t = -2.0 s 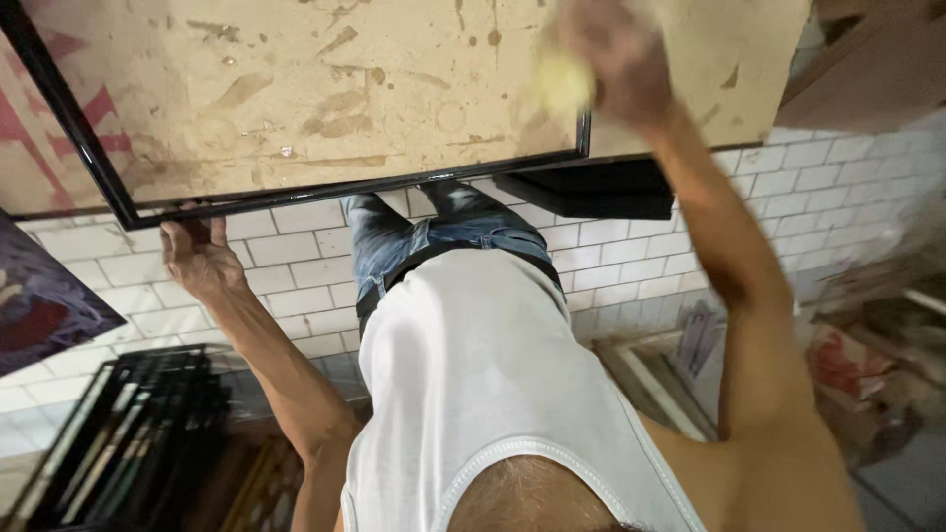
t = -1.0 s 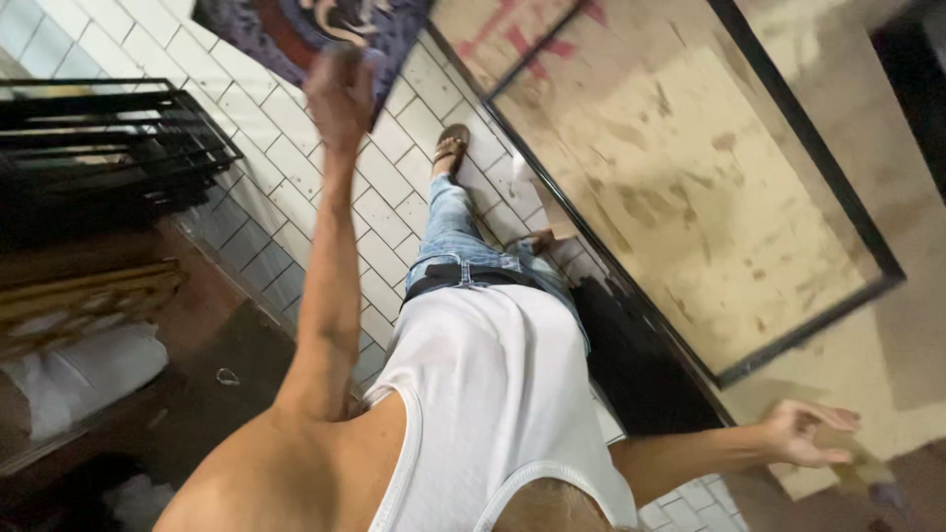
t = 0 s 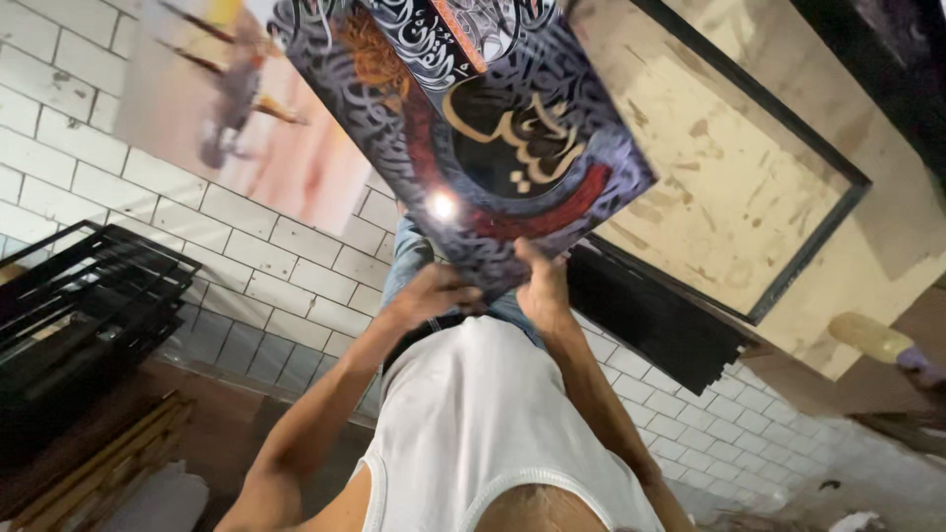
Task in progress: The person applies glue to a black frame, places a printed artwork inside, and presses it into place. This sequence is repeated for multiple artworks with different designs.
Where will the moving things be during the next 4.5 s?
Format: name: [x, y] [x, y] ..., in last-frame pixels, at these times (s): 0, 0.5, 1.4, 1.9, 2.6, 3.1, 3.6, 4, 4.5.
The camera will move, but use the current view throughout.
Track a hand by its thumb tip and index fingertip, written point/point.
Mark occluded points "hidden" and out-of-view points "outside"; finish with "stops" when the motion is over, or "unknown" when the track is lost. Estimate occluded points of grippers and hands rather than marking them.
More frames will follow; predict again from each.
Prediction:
black rectangular frame: [702, 148] [702, 148] [702, 148] [665, 172] [675, 169] [675, 175] [680, 180] [654, 206] [645, 219]
Arabic calligraphy print: [451, 74] [607, 147] [667, 163] [652, 169] [659, 165] [667, 173] [671, 179] [632, 203] [631, 216]
left hand: [470, 293]/[469, 293] [422, 109]/[389, 80] [508, 141]/[471, 106] [476, 137]/[448, 100] [432, 171]/[430, 151] [451, 179]/[454, 164] [453, 216]/[457, 213] [448, 287]/[452, 259] [463, 298]/[466, 289]
right hand: [532, 245]/[533, 235] [698, 275]/[718, 262] [755, 275]/[779, 260] [747, 278]/[772, 269] [726, 329]/[732, 316] [749, 313]/[747, 309] [701, 302]/[696, 295] [619, 303]/[614, 300] [486, 317]/[487, 300]

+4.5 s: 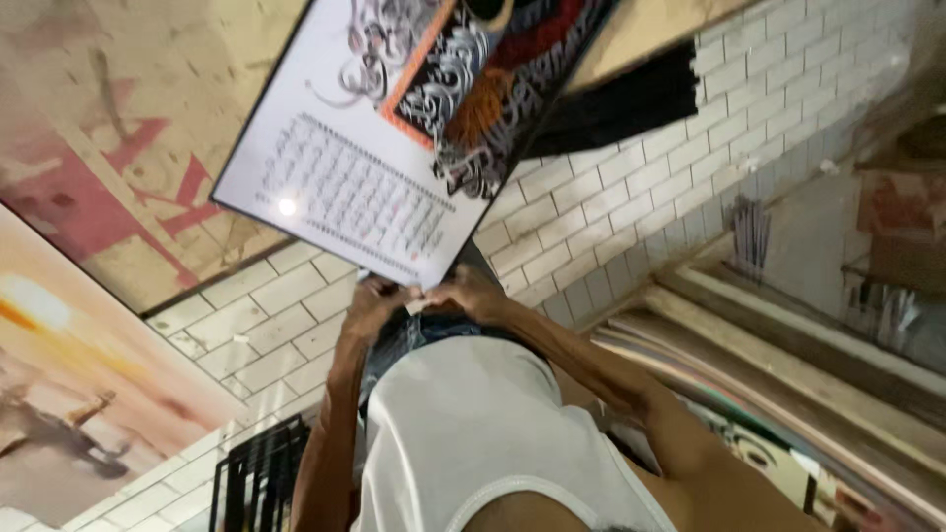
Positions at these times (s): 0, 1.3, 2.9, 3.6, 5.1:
black rectangular frame: [426, 81] [429, 214] [358, 44] [371, 46] outside
Arabic calligraphy print: [426, 81] [425, 221] [357, 45] [371, 48] outside
left hand: [408, 290]/[405, 279] [388, 265]/[364, 257] [361, 197]/[359, 164] [193, 195]/[179, 202] outside
right hand: [429, 294]/[418, 277] [480, 297]/[479, 273] outside [563, 30]/outside unknown

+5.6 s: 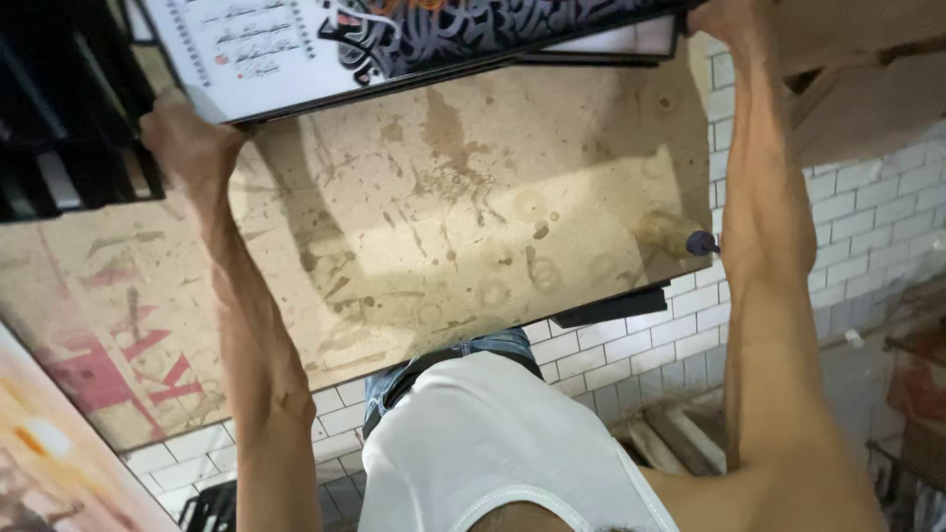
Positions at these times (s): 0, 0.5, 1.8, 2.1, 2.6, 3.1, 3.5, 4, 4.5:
black rectangular frame: [406, 27] outside stops
glue bottle with purple nozzle: [673, 233] [673, 233] [673, 233] [673, 233] [673, 233] [673, 233] [673, 233] [673, 233] [673, 186]
Arabic calligraphy print: [406, 27] outside stops
black rectangular frame: hidden hidden hidden [588, 326] [598, 333] [535, 409] [437, 364] [393, 248] [401, 244]
left hand: [255, 92]/[189, 66] [301, 295]/[278, 292] [282, 466]/[288, 461] [345, 456]/[346, 451] [382, 502]/[378, 497] [357, 478]/[352, 470] [245, 454]/[278, 413] [265, 360]/[219, 361] [270, 361]/[240, 361]
right hand: outside [495, 213]/[507, 225] [501, 401]/[504, 378] [580, 361]/[582, 331] [577, 333]/[576, 327] [541, 405]/[542, 388] [648, 279]/[640, 258] [680, 250]/[638, 219] [672, 170]/[657, 133]

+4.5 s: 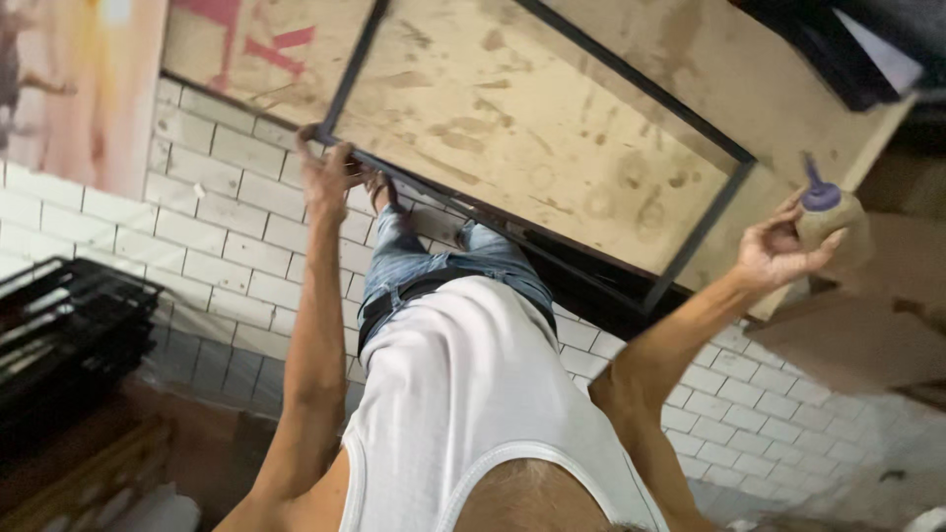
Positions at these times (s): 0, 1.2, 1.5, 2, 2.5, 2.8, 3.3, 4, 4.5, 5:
glue bottle with purple nozzle: [831, 225] [391, 119] [390, 110] [410, 13] outside outside [615, 68] [805, 188] [726, 228] [660, 329]
black rectangular frame: [540, 133] [501, 131] [499, 125] [503, 119] [516, 130] [513, 133] [532, 122] [521, 139] [517, 139] [511, 161]
left hand: [346, 140]/[315, 121] [378, 156]/[369, 138] [379, 161]/[369, 140] [380, 160]/[377, 149] [379, 163]/[375, 151] [374, 164]/[372, 147] [358, 169]/[352, 160] [332, 172]/[328, 164] stops
right hand: [826, 219]/[825, 187] [423, 141]/[429, 109] [420, 132]/[427, 106] [442, 34]/outside outside outside [599, 83]/[636, 59] [776, 185]/[816, 182] [707, 229]/[735, 211] [648, 335]/[667, 327]

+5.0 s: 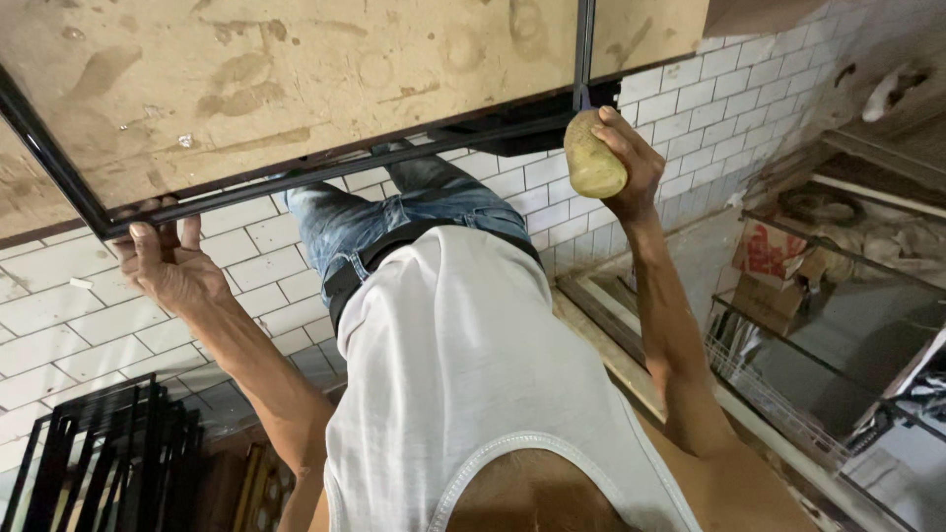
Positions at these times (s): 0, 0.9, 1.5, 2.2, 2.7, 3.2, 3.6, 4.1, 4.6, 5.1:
glue bottle with purple nozzle: [594, 152] [306, 124] [504, 56] outside outside outside stops
black rectangular frame: [310, 52] [343, 86] [382, 31] outside outside stops
left hand: [139, 224]/[122, 212] [163, 204]/[163, 194] [146, 201]/[168, 170] [83, 233]/[123, 196] outside outside outside outside outside outside
right hand: [586, 146]/[601, 129] [378, 128]/[362, 81] unknown

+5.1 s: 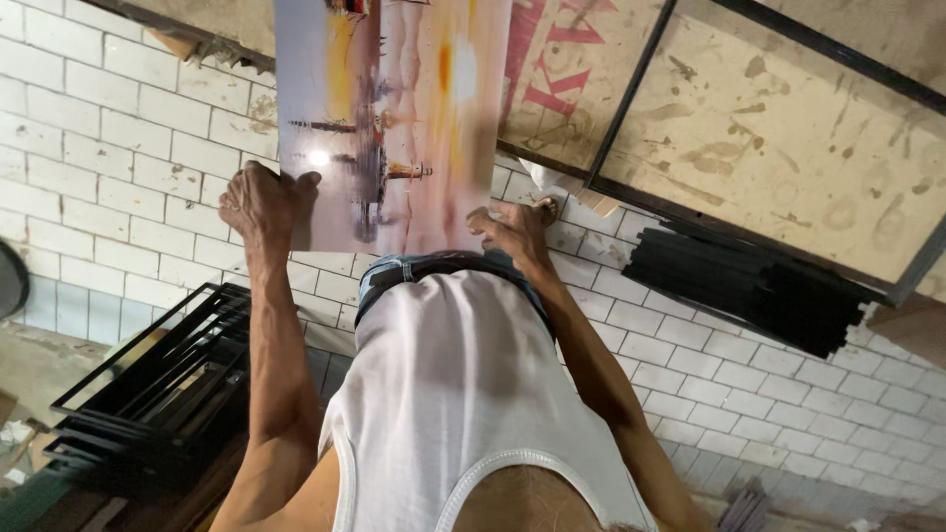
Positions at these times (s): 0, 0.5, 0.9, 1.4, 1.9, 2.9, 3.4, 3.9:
sunset ship print: [389, 89] [386, 112] [473, 154] [499, 283] [456, 290] [444, 45] [512, 35] [544, 27]
left hand: [314, 185]/[289, 195] [292, 225]/[287, 215] [432, 272]/[437, 234] [518, 274]/[503, 216] [541, 276]/[525, 196] unknown
right hand: [477, 221]/[472, 221] [487, 224]/[481, 217] [491, 219]/[481, 204] [509, 342]/[525, 284] [513, 334]/[523, 327] [517, 324]/[522, 311] [565, 358]/[573, 310] outside

